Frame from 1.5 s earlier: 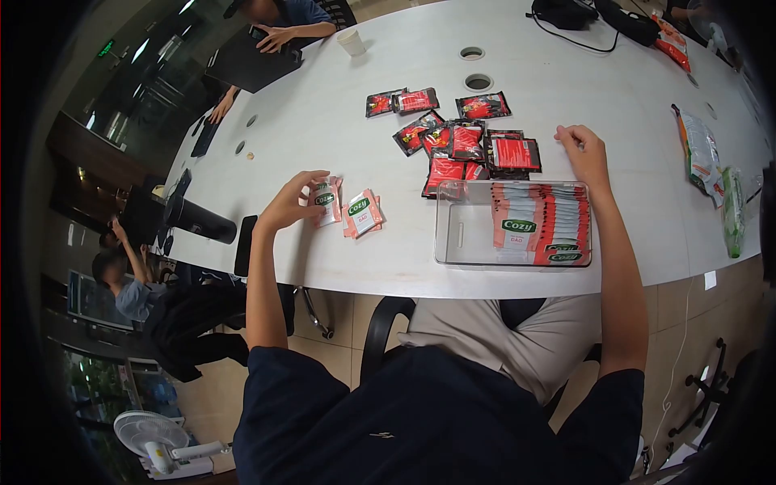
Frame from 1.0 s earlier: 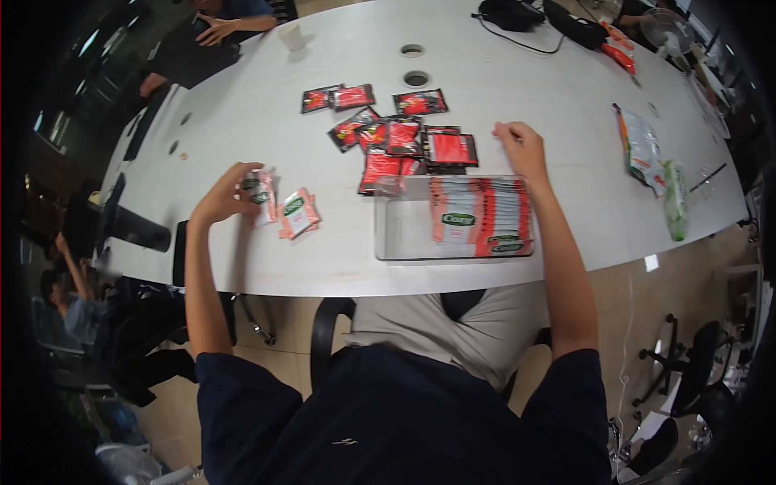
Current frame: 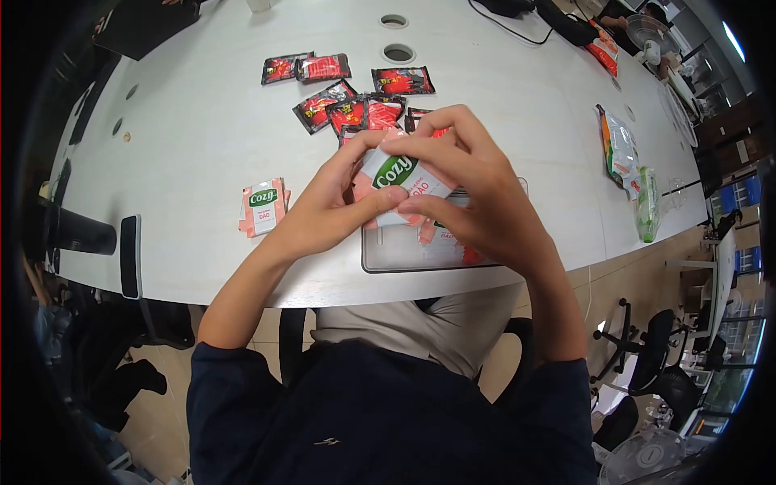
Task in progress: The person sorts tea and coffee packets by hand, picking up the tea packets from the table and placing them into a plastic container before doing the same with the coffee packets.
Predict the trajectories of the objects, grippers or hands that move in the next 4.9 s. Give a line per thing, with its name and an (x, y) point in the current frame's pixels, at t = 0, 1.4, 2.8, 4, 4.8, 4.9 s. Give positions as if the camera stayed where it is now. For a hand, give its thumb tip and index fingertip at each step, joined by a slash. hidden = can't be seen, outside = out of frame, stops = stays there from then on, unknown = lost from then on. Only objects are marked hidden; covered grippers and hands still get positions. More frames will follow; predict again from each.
stack of pink Cozy tea packets: (403, 179) (372, 174) (384, 190) (363, 168) (391, 193) (399, 201)
left hand: (395, 199)/(394, 139) (388, 185)/(389, 139) (396, 204)/(397, 153) (389, 181)/(361, 107) (398, 206)/(379, 126) (400, 216)/(386, 133)
right hand: (412, 206)/(389, 148) (465, 229)/(455, 219) (447, 235)/(445, 184) (469, 236)/(465, 228) (472, 241)/(468, 217) (478, 243)/(476, 212)

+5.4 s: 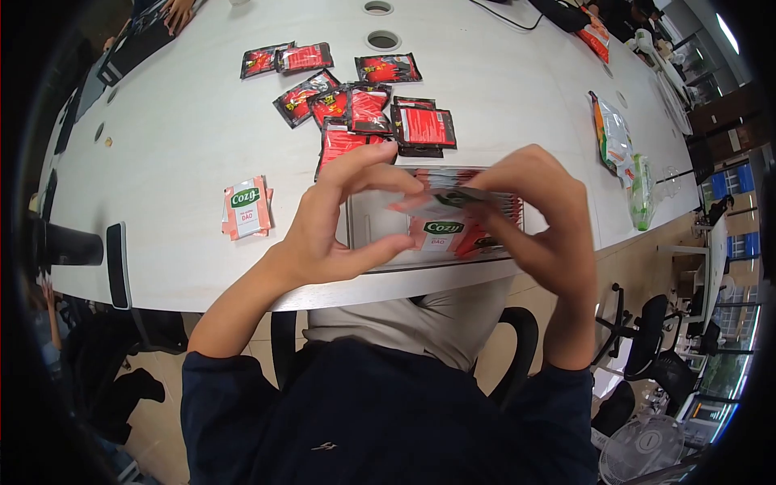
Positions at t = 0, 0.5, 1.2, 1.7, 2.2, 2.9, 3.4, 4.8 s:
stack of pink Cozy tea packets: (446, 200) (443, 229) (444, 238) (447, 239) (447, 239) (447, 239) hidden hidden
small stack of pink Cozy tea packets: (246, 207) (246, 207) (246, 207) (246, 207) (241, 220) (394, 335) (355, 317) (452, 249)
pink Cozy tea packet: hidden hidden hidden hidden hidden (477, 310) (446, 239) (460, 240)
left hand: (408, 234)/(403, 157) (412, 300)/(404, 251) (394, 328)/(412, 250) (269, 196)/(279, 157) (249, 253)/(247, 187) (394, 360)/(361, 261) (352, 320)/(336, 286) (401, 273)/(407, 239)
right hand: (475, 219)/(471, 196) (459, 240)/(458, 229) (468, 239)/(460, 220) (490, 241)/(492, 227) (475, 265)/(480, 256) (469, 318)/(473, 277) (455, 245)/(455, 233) (482, 250)/(482, 239)

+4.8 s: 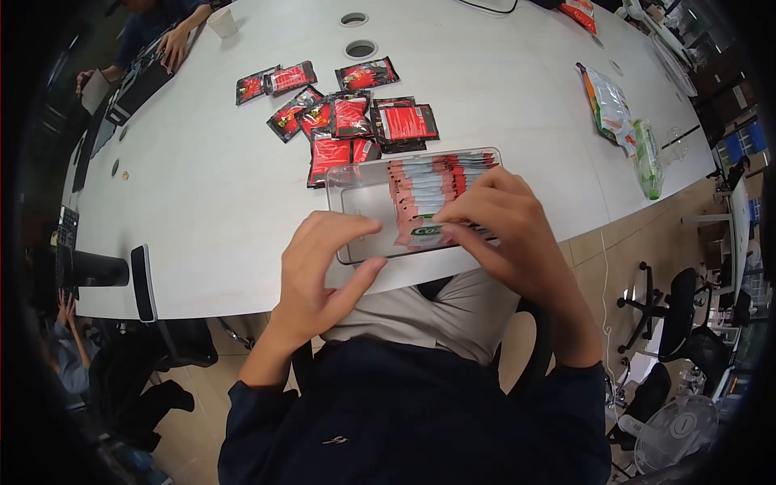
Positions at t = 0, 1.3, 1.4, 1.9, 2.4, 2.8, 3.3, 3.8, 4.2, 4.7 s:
red and black coffee packet: (406, 122) (406, 122) (406, 122) (431, 103) (455, 79) (473, 79) (442, 87) (424, 119) (433, 100) (425, 83)
red and black coffee packet: (394, 102) (394, 102) (394, 102) (394, 102) (394, 114) (390, 80) (403, 87) (416, 89) (378, 89) (268, 139)
left hand: (378, 259)/(374, 225) (386, 214)/(373, 172) (358, 162)/(347, 138) (380, 101)/(384, 75) (397, 128)/(409, 79) (390, 85)/(375, 66) (405, 95)/(407, 66) (419, 104)/(413, 86) (391, 86)/(379, 73) (286, 121)/(279, 112)
right hand: (455, 230)/(452, 218) (465, 175)/(471, 156) (451, 130)/(452, 113) (437, 126)/(433, 90) (455, 88)/(457, 78) (465, 80)/(460, 69) (447, 89)/(451, 60) (428, 112)/(434, 95) (441, 92)/(442, 83) (447, 80)/(443, 60)

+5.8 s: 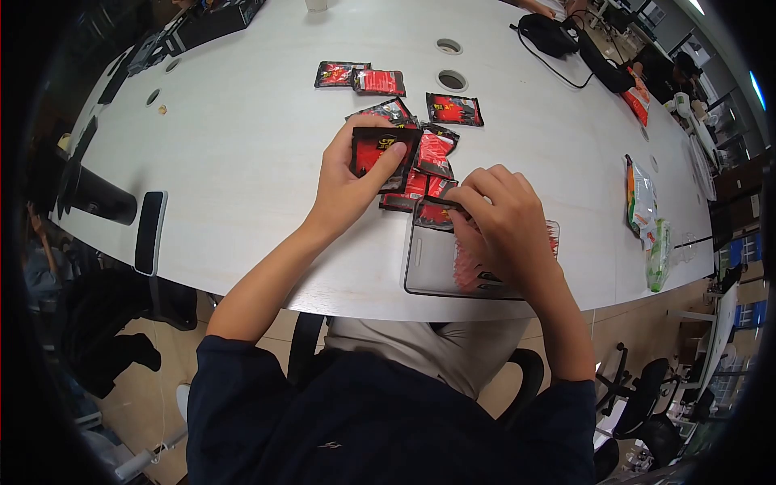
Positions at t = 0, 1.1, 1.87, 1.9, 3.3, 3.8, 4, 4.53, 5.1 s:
red and black coffee packet: (384, 159) (491, 231) (441, 217) (442, 217) (440, 257) stops
red and black coffee packet: hidden (442, 144) (442, 144) (442, 144) (485, 122) (483, 127) (480, 125) (563, 129) (563, 155)
left hand: (401, 148)/(392, 129) (433, 223)/(442, 202) (436, 224)/(452, 176) (436, 227)/(453, 177) (446, 238)/(444, 222) (469, 161)/(457, 98) (451, 155)/(446, 100) (436, 241)/(438, 223) (440, 228)/(437, 219)
right hand: (459, 216)/(458, 203) (520, 226)/(520, 205) (459, 224)/(460, 210) (458, 223)/(460, 208) (495, 130)/(496, 120) (505, 130)/(489, 128) (504, 128)/(489, 129) (581, 134)/(569, 120) (580, 155)/(570, 142)

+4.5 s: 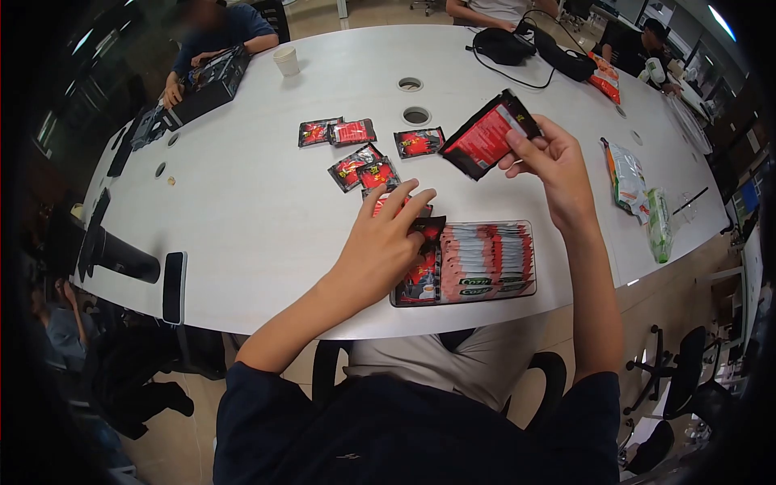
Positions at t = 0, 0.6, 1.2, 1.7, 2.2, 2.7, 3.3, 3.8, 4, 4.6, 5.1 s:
red and black coffee packet: (421, 274) (423, 271) (426, 241) hidden hidden hidden hidden hidden hidden hidden hidden
red and black coffee packet: (490, 135) (494, 158) (495, 212) (421, 253) (411, 243) stops
red and black coffee packet: (381, 210) (381, 210) (381, 210) (381, 210) (381, 210) (381, 210) (381, 210) (381, 210) (381, 210) (377, 217) (345, 192)
red and black coffee packet: (414, 209) (414, 209) (414, 209) (414, 209) (414, 209) (414, 209) (414, 209) (414, 209) (414, 209) (418, 209) (423, 185)
left hand: (414, 260)/(412, 244) (415, 248)/(410, 240) (417, 231)/(411, 220) (418, 229)/(412, 220) (408, 293)/(396, 274) (432, 287)/(404, 268) (431, 284)/(406, 266) (428, 285)/(405, 267) (395, 277)/(386, 252) (385, 224)/(379, 182) (365, 186)/(347, 152)
right hand: (511, 133)/(502, 124) (514, 152)/(506, 144) (503, 233)/(513, 192) (448, 263)/(428, 248) (431, 244)/(426, 232) (431, 249)/(410, 202) (435, 248)/(411, 204) (433, 258)/(411, 206) (429, 260)/(419, 198) (421, 207)/(428, 189) (434, 187)/(439, 177)

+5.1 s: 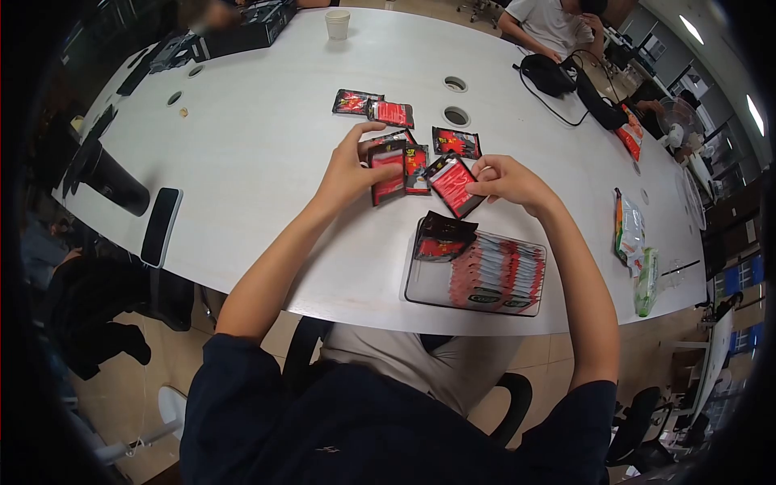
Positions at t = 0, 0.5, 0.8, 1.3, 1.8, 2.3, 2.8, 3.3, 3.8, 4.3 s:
red and black coffee packet: (387, 172) (400, 167) (405, 168) (394, 157) (397, 166) (410, 184) (410, 184) (410, 181) (409, 180) (403, 181)
red and black coffee packet: (455, 186) (426, 162) (427, 173) (466, 131) (454, 264) (439, 254) (430, 249) (428, 252) (427, 249) (429, 246)
left hand: (401, 171)/(390, 132) (392, 140)/(403, 147) (404, 148)/(418, 154) (396, 138)/(417, 145) (421, 167)/(430, 142) (436, 192)/(443, 162) (434, 191)/(442, 164) (430, 183)/(439, 161) (426, 180)/(432, 160) (384, 162)/(429, 134)
right hand: (466, 192)/(471, 183) (425, 181)/(438, 167) (421, 172)/(424, 156) (475, 133)/(479, 120) (470, 263)/(476, 248) (456, 264)/(457, 248) (449, 258)/(433, 211) (445, 262)/(427, 205) (442, 260)/(423, 206) (445, 255)/(434, 201)

